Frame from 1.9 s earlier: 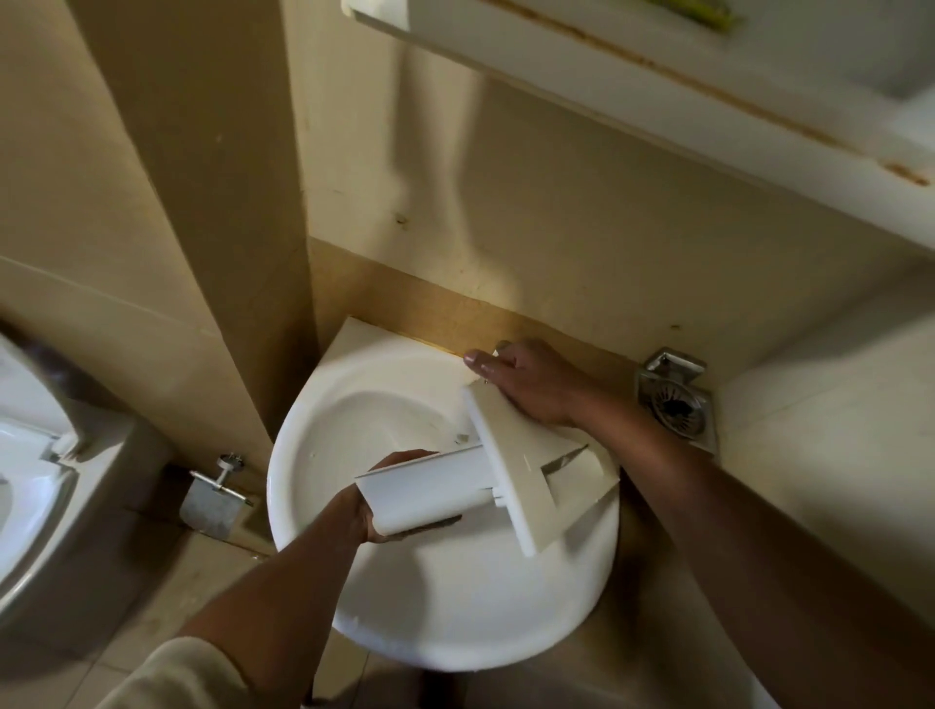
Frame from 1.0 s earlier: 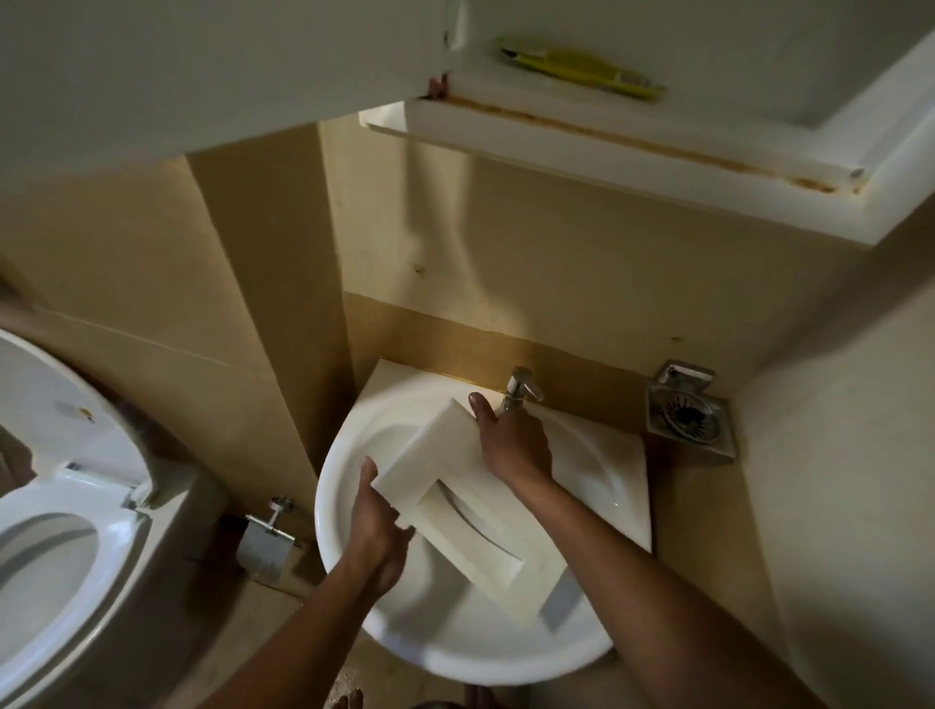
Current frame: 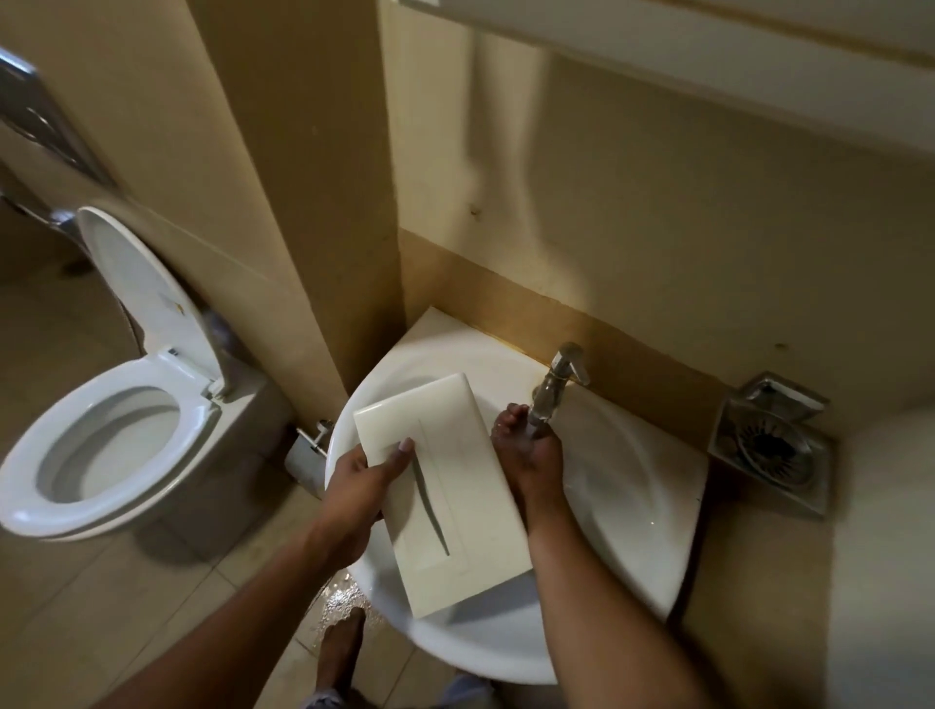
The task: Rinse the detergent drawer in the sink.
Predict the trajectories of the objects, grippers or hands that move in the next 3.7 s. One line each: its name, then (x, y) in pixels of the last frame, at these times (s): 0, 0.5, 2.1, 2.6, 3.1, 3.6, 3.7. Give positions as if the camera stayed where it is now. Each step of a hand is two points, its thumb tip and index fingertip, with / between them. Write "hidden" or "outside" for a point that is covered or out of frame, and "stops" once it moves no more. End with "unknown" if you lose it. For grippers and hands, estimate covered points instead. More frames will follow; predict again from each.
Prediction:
white plastic detergent drawer: (444, 493) (452, 496) (465, 467) (449, 448) (466, 457) stops
left hand: (410, 440)/(412, 438) (415, 435)/(421, 439) (399, 395)/(428, 405) (383, 404)/(393, 399) (403, 411)/(414, 408) (411, 437)/(424, 429) (422, 434)/(437, 425)

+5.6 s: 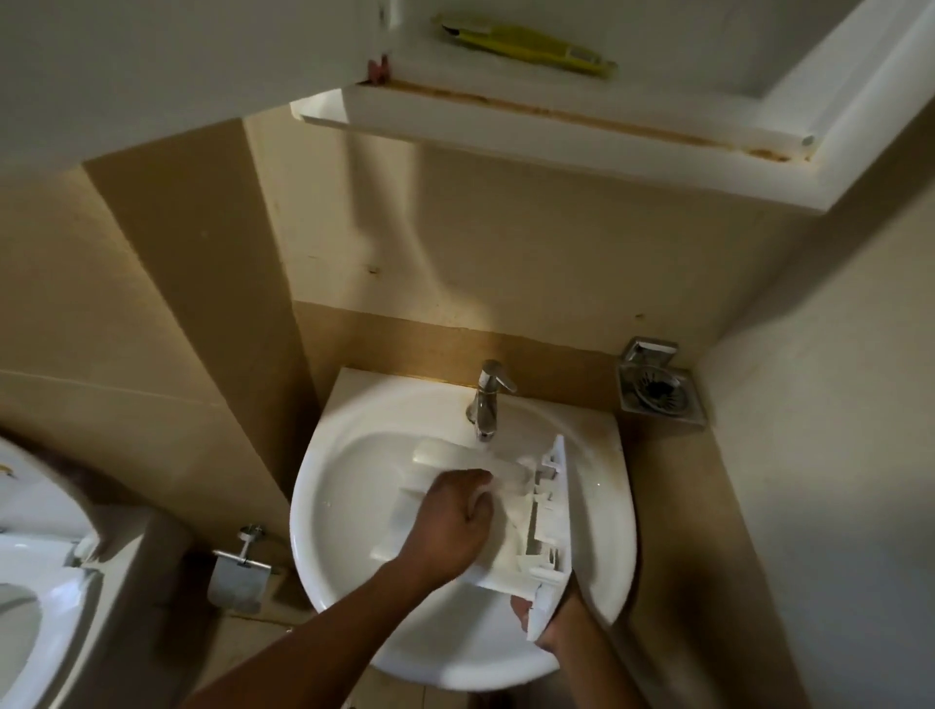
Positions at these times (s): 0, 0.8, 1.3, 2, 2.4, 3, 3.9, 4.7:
white plastic detergent drawer: (489, 523) (485, 494) (507, 505) (512, 538) (474, 527) (516, 516) (498, 514) (471, 522)
left hand: (482, 495)/(489, 478) (458, 442)/(454, 451) (470, 441)/(468, 463) (471, 497)/(462, 524) (440, 502)/(431, 538) (484, 513)/(486, 515) (469, 483)/(462, 465) (446, 510)/(452, 513)
right hand: (539, 564)/(526, 557) (540, 509)/(527, 521) (554, 524)/(553, 539) (578, 497)/(559, 512) (539, 515)/(532, 520) (538, 523)/(544, 526) (525, 502)/(527, 525) (474, 514)/(493, 492)

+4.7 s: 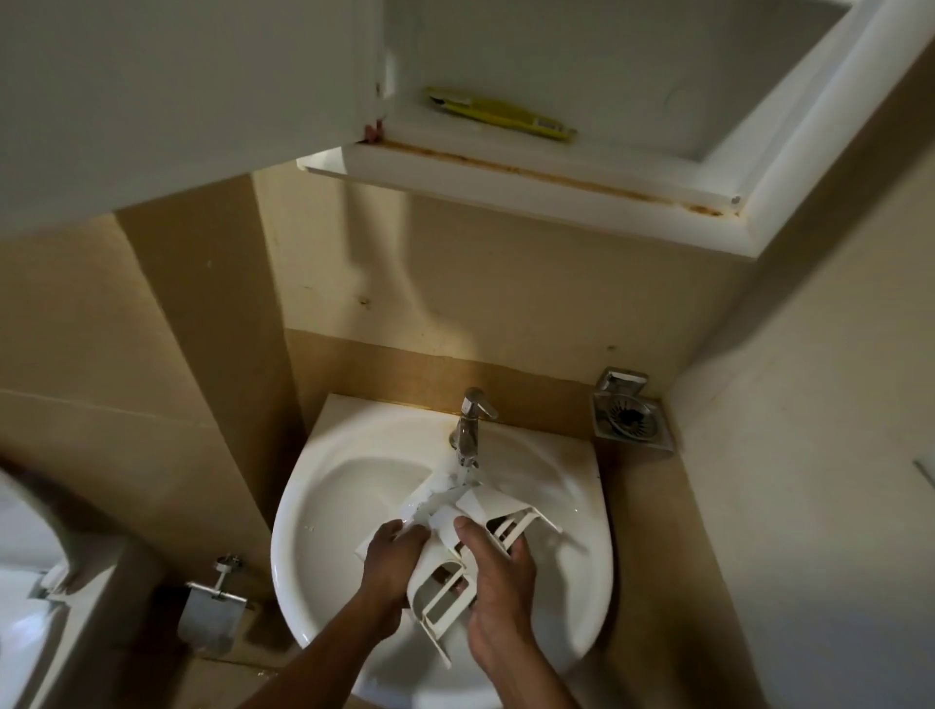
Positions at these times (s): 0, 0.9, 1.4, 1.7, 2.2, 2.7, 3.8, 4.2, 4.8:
white plastic detergent drawer: (450, 544) (485, 540) (506, 522) (513, 527) (508, 534) (506, 524) (486, 553) (468, 563) (469, 564)
left hand: (426, 533)/(432, 536) (443, 502)/(454, 484) (461, 488)/(465, 497) (455, 508)/(451, 501) (457, 498)/(453, 497) (468, 490)/(444, 487) (476, 513)/(469, 485) (484, 522)/(475, 482) (477, 526)/(484, 487)
right hand: (452, 534)/(471, 513) (470, 558)/(480, 526) (490, 606)/(480, 549) (488, 615)/(477, 560) (485, 615)/(462, 560) (505, 605)/(470, 555) (510, 592)/(461, 577) (473, 624)/(581, 530) (485, 567)/(529, 583)

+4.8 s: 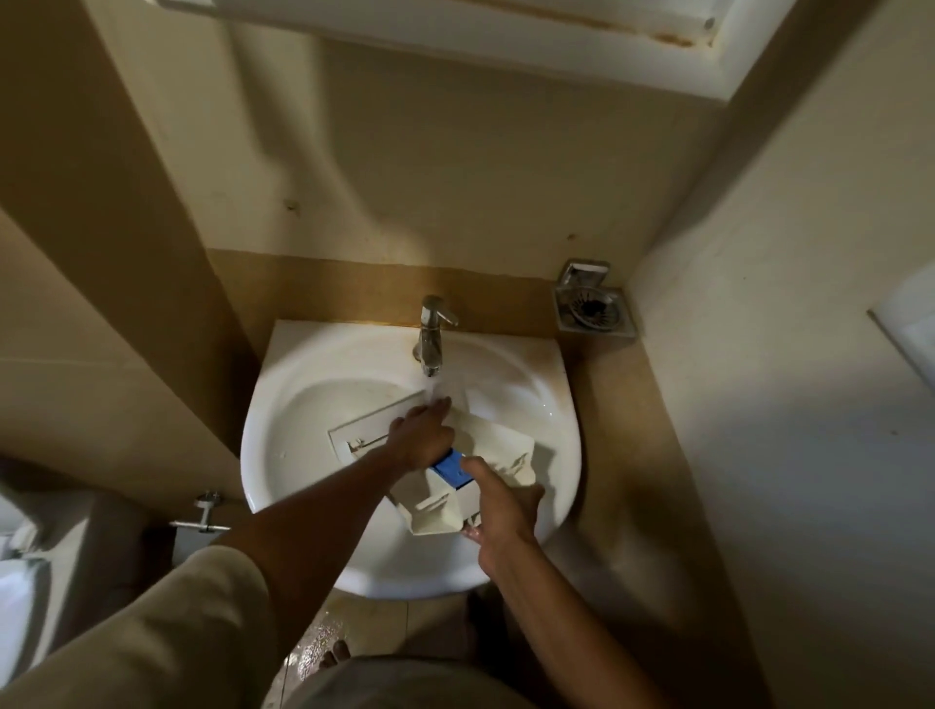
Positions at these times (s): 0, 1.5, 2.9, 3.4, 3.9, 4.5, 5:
white plastic detergent drawer: (444, 465) (459, 431) (454, 429) (445, 412) (459, 424) (447, 436) (422, 439)
left hand: (449, 431)/(453, 394) (400, 398)/(397, 418) (410, 418)/(409, 404) (423, 383)/(419, 368) (411, 375)/(426, 369) (433, 418)/(429, 433) (387, 408)/(392, 418)
right hand: (460, 465)/(503, 474) (465, 444)/(460, 367) (500, 437)/(438, 393) (485, 443)/(435, 384) (505, 496)/(458, 432) (438, 520)/(417, 458) (460, 430)/(462, 438)

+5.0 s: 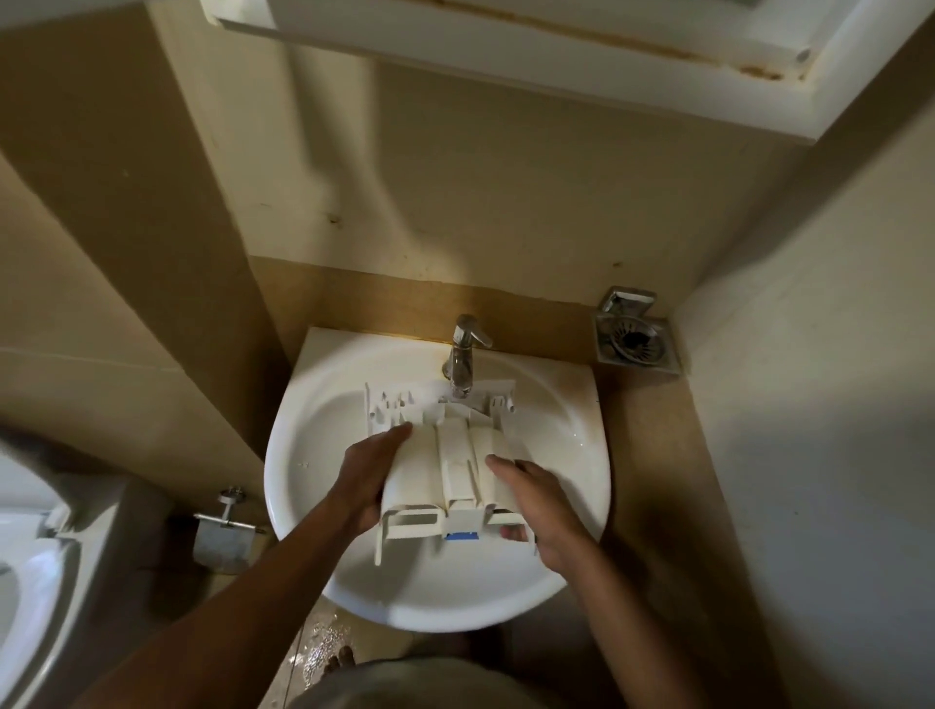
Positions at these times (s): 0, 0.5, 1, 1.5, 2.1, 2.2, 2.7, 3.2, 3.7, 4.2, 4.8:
white plastic detergent drawer: (447, 465) (433, 477) (411, 469) (400, 479) (501, 470) (511, 466) (507, 445) (495, 491) (513, 470) (485, 473) (485, 435)
left hand: (414, 430)/(418, 439) (420, 452)/(415, 444) (394, 442)/(388, 441) (382, 445)/(373, 447) (478, 449)/(476, 451) (478, 451)/(481, 459) (463, 432)/(489, 454) (380, 448)/(429, 497) (446, 507)/(453, 491) (388, 406)/(430, 435) (399, 382)/(414, 409)
right hand: (488, 460)/(489, 467) (470, 480)/(469, 485) (445, 472)/(447, 477) (441, 472)/(438, 488) (529, 478)/(537, 478) (520, 478)/(544, 463) (511, 501)/(518, 423) (551, 553)/(502, 510) (572, 546)/(554, 505) (505, 493)/(515, 464) (507, 516)/(572, 394)

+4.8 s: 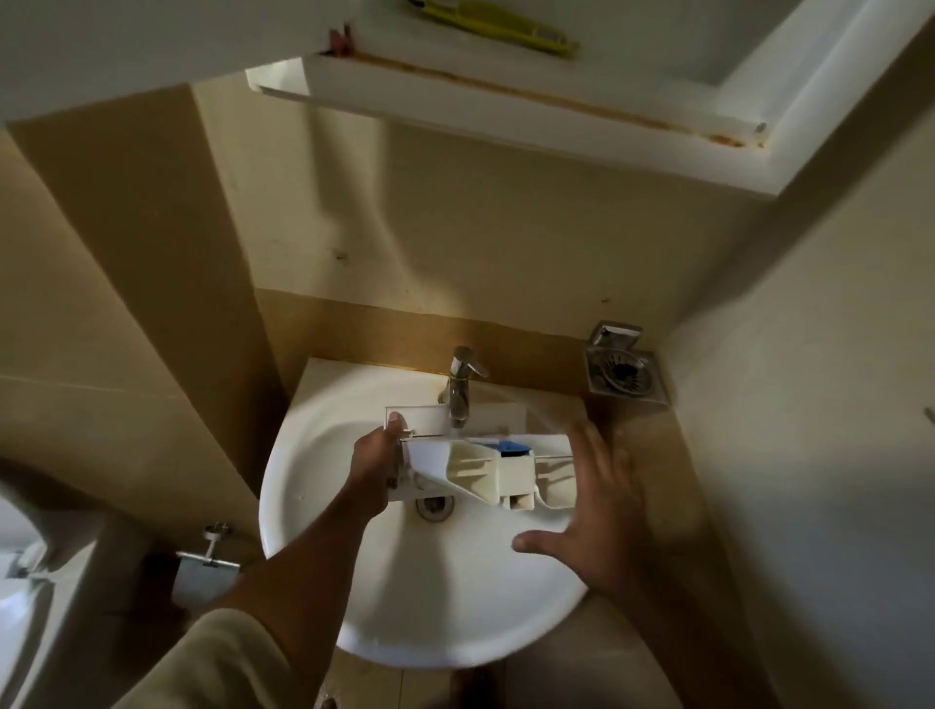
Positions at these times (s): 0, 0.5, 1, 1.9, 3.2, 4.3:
white plastic detergent drawer: (482, 465) (512, 469) (452, 472) (475, 494) (453, 517) (427, 502)
left hand: (397, 412)/(411, 439) (441, 410)/(453, 428) (383, 402)/(395, 421) (419, 463)/(422, 491) (396, 474)/(410, 497) (373, 486)/(381, 496)
right hand: (506, 544)/(566, 424) (544, 531)/(551, 477) (486, 547)/(489, 489) (544, 494)/(529, 438) (466, 465)/(462, 477) (500, 396)/(510, 412)

